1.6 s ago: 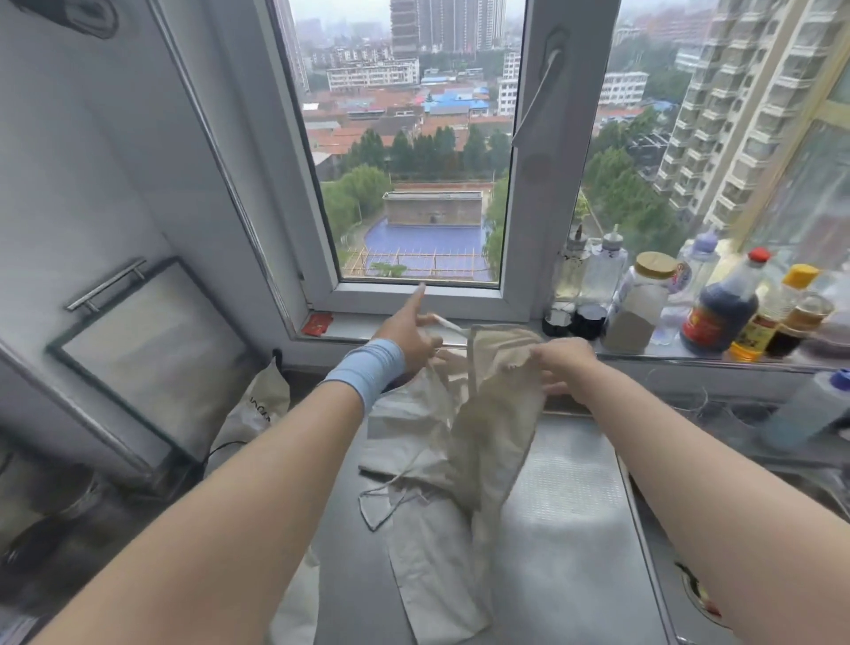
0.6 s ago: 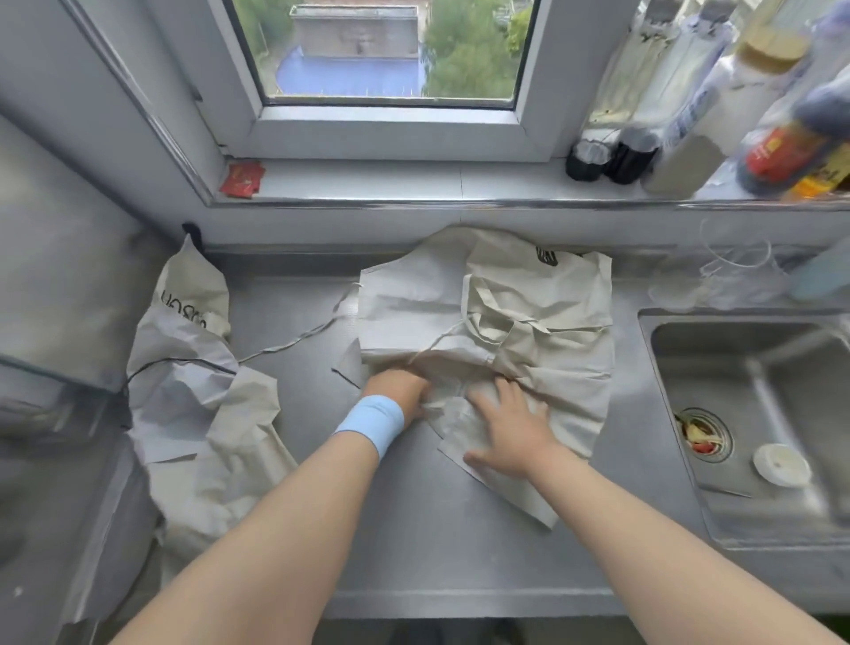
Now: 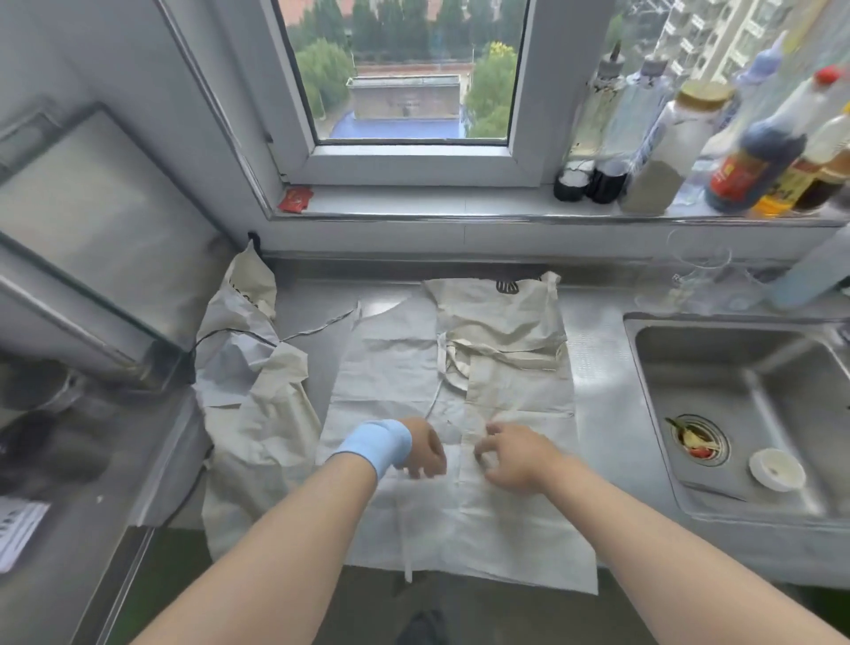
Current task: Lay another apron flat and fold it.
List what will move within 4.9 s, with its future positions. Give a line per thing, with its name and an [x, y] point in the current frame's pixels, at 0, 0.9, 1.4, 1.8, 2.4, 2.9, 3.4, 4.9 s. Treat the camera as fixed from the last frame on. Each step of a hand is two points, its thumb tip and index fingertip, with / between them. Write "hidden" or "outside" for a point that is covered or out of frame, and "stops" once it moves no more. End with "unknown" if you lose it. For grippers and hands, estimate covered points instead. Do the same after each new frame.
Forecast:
beige apron with utensil print: [462, 419] [466, 417] [472, 387] [477, 387] [463, 382] [441, 386] [427, 394] [442, 413]
left hand: [438, 469]/[441, 471] [442, 317]/[430, 307] [419, 272]/[422, 281] [442, 324]/[438, 326] [445, 323]/[456, 319] [368, 356]/[361, 341] [368, 359]/[355, 319] [377, 464]/[374, 415]
right hand: [486, 467]/[473, 452] [541, 306]/[558, 317] [555, 269]/[548, 283] [522, 325]/[526, 324] [493, 330]/[479, 327] [426, 375]/[426, 344] [434, 369]/[429, 342] [442, 496]/[437, 470]

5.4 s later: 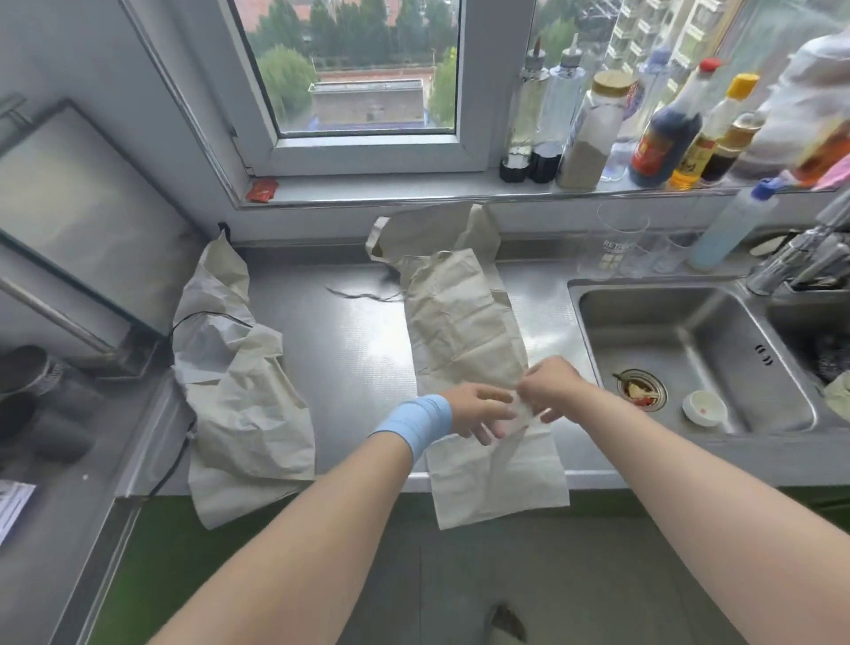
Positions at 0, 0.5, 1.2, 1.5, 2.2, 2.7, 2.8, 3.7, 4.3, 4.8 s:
beige apron with utensil print: [471, 366] [478, 364] [441, 345] [431, 335] [438, 324] [436, 320] [436, 321] [393, 323] [390, 324] [379, 330]
left hand: [515, 414]/[513, 400] [455, 433]/[460, 409] [402, 319]/[407, 311] [397, 323]/[406, 319] [433, 303]/[434, 309] [361, 260]/[351, 259] [371, 260]/[360, 269] [295, 255]/[285, 241] [318, 271]/[322, 269] [296, 269]/[287, 271]
right hand: [526, 393]/[520, 398] [522, 428]/[505, 404] [436, 309]/[421, 307] [423, 311]/[420, 314] [447, 291]/[443, 297] [436, 237]/[436, 231] [435, 243]/[434, 237] [383, 239]/[371, 225] [357, 320]/[354, 306] [371, 275]/[357, 272]

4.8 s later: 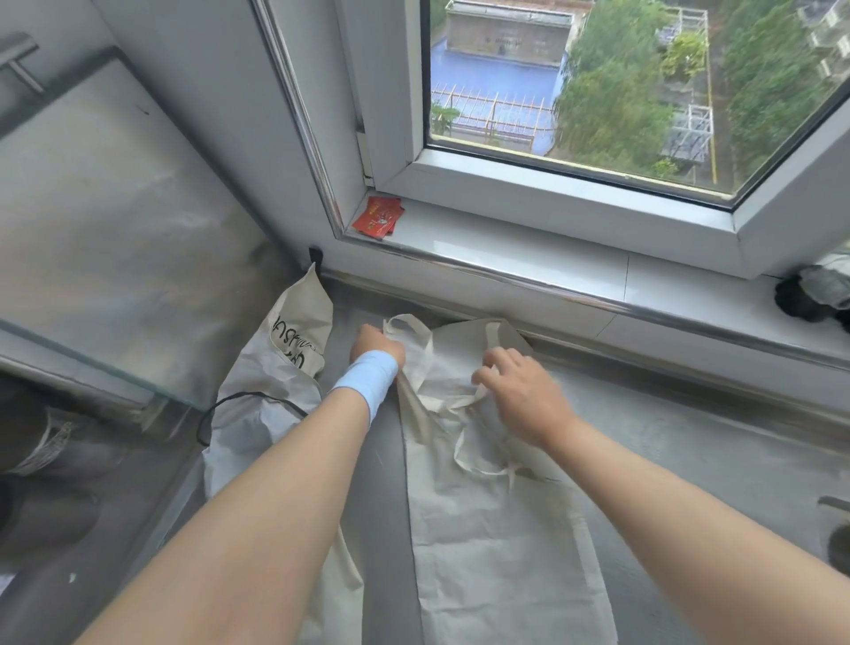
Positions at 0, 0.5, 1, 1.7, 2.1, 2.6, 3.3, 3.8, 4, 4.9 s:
beige apron with utensil print: [491, 492] [487, 490] [494, 512] [526, 625] outside outside outside outside outside [485, 595]
left hand: [395, 346]/[383, 337] [446, 391]/[441, 382] [434, 373]/[446, 366] outside outside outside outside outside outside [417, 560]/[430, 516]
right hand: [502, 396]/[482, 383] [486, 305]/[490, 317] [509, 340]/[487, 302] outside outside outside outside outside outside [516, 533]/[500, 497]

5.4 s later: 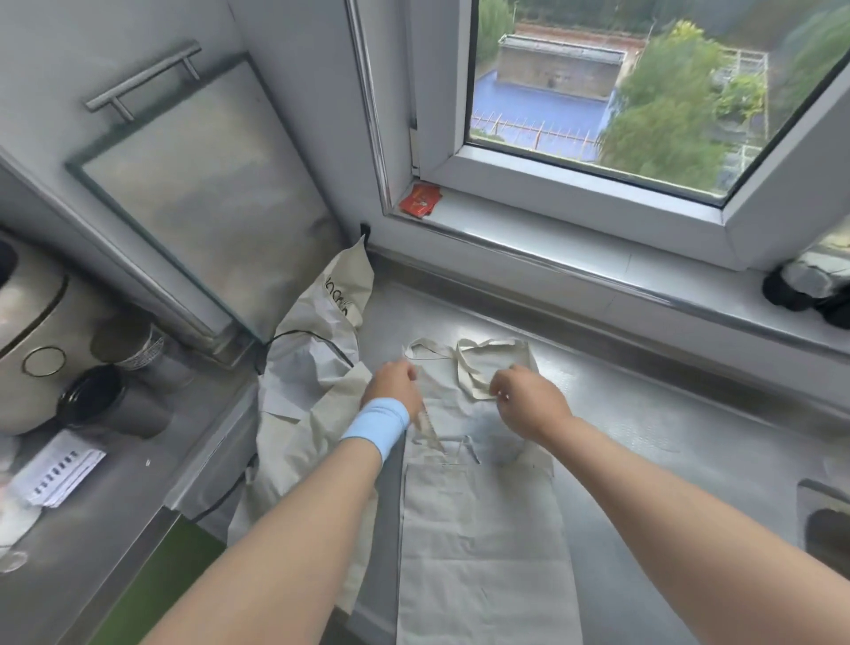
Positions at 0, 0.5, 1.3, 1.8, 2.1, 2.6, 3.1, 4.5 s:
beige apron with utensil print: [481, 499] [480, 469] [476, 454] [493, 450] [496, 448] [484, 440] [477, 451] [473, 484]
left hand: [404, 382]/[414, 377] [416, 371]/[411, 370] [457, 341]/[460, 335] [519, 327]/[522, 338] [524, 343]/[523, 348] [453, 344]/[451, 335] [461, 348]/[462, 319] outside/[470, 601]
right hand: [504, 393]/[491, 392] [417, 345]/[408, 347] [538, 371]/[531, 371] [528, 367]/[525, 367] [517, 369]/[523, 361] [507, 372]/[503, 353] [466, 329]/[469, 336] [525, 624]/[528, 620]

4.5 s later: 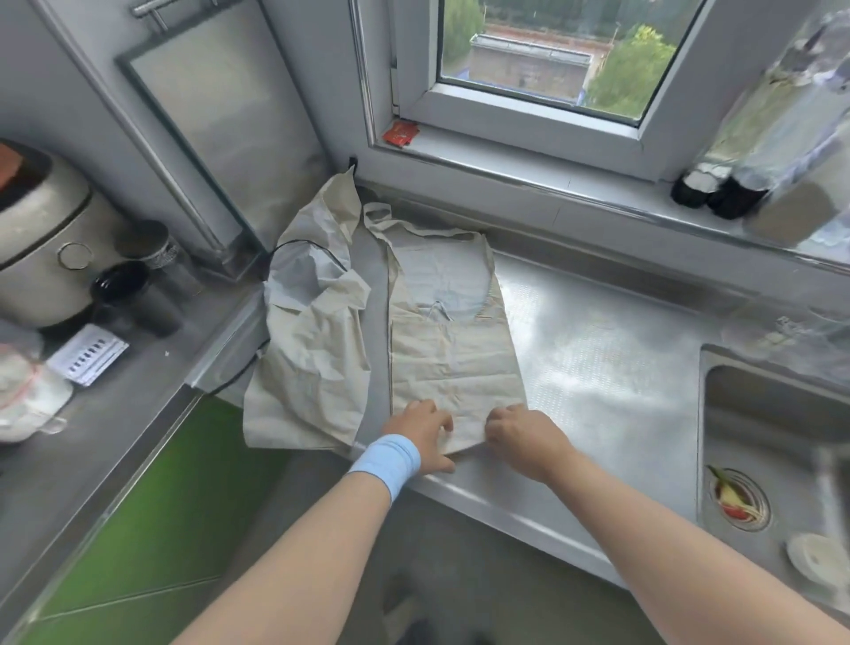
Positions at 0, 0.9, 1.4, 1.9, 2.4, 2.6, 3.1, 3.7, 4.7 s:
beige apron with utensil print: [449, 339] [463, 365] [460, 350] [455, 359] [460, 352] [460, 339] [457, 329] [457, 326] [451, 313]
left hand: [452, 465]/[448, 429] [412, 325]/[421, 317] [441, 346]/[441, 316] [442, 378]/[436, 332] [460, 398]/[448, 368] [438, 390]/[436, 358] [432, 323]/[415, 313] [457, 327]/[454, 303] [432, 318]/[422, 320]
right hand: [491, 434]/[494, 438] [515, 331]/[504, 332] [501, 323]/[508, 292] [477, 383]/[472, 354] [486, 413]/[487, 394] [489, 356]/[502, 359] [493, 307]/[501, 308] [463, 333]/[459, 307] [480, 305]/[489, 312]

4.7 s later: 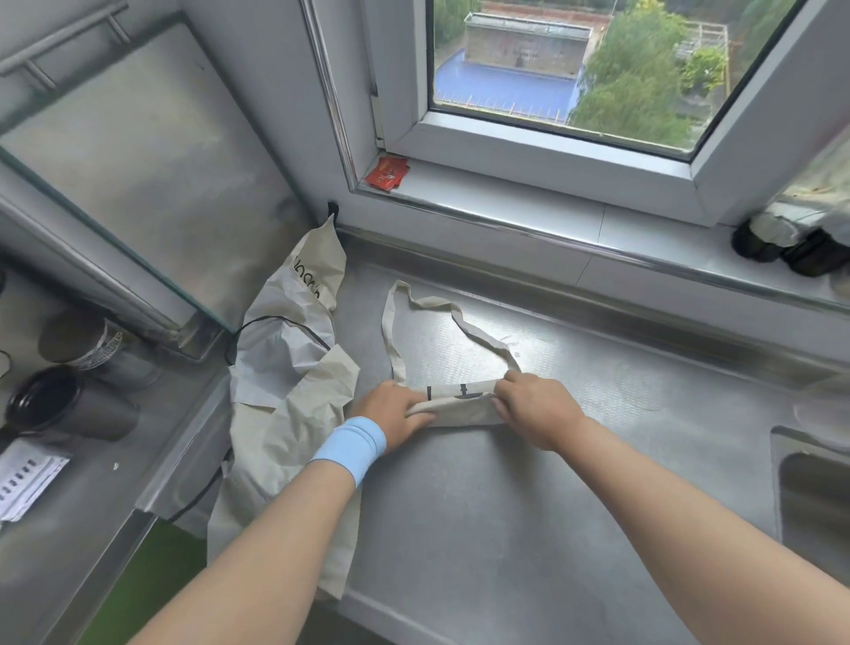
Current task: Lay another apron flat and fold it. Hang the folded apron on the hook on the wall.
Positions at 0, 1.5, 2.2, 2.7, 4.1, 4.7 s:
beige apron with utensil print: [458, 404] [457, 396] [466, 389] [463, 388] [391, 315] [149, 209]
left hand: [435, 414]/[423, 412] [428, 401]/[418, 392] [434, 372]/[451, 368] [457, 406]/[459, 377] [424, 353]/[405, 366] [228, 264]/[251, 277]
right hand: [493, 394]/[505, 398] [490, 387]/[495, 389] [488, 379]/[489, 367] [496, 391]/[490, 394] [465, 275]/[444, 257] [221, 186]/[183, 204]

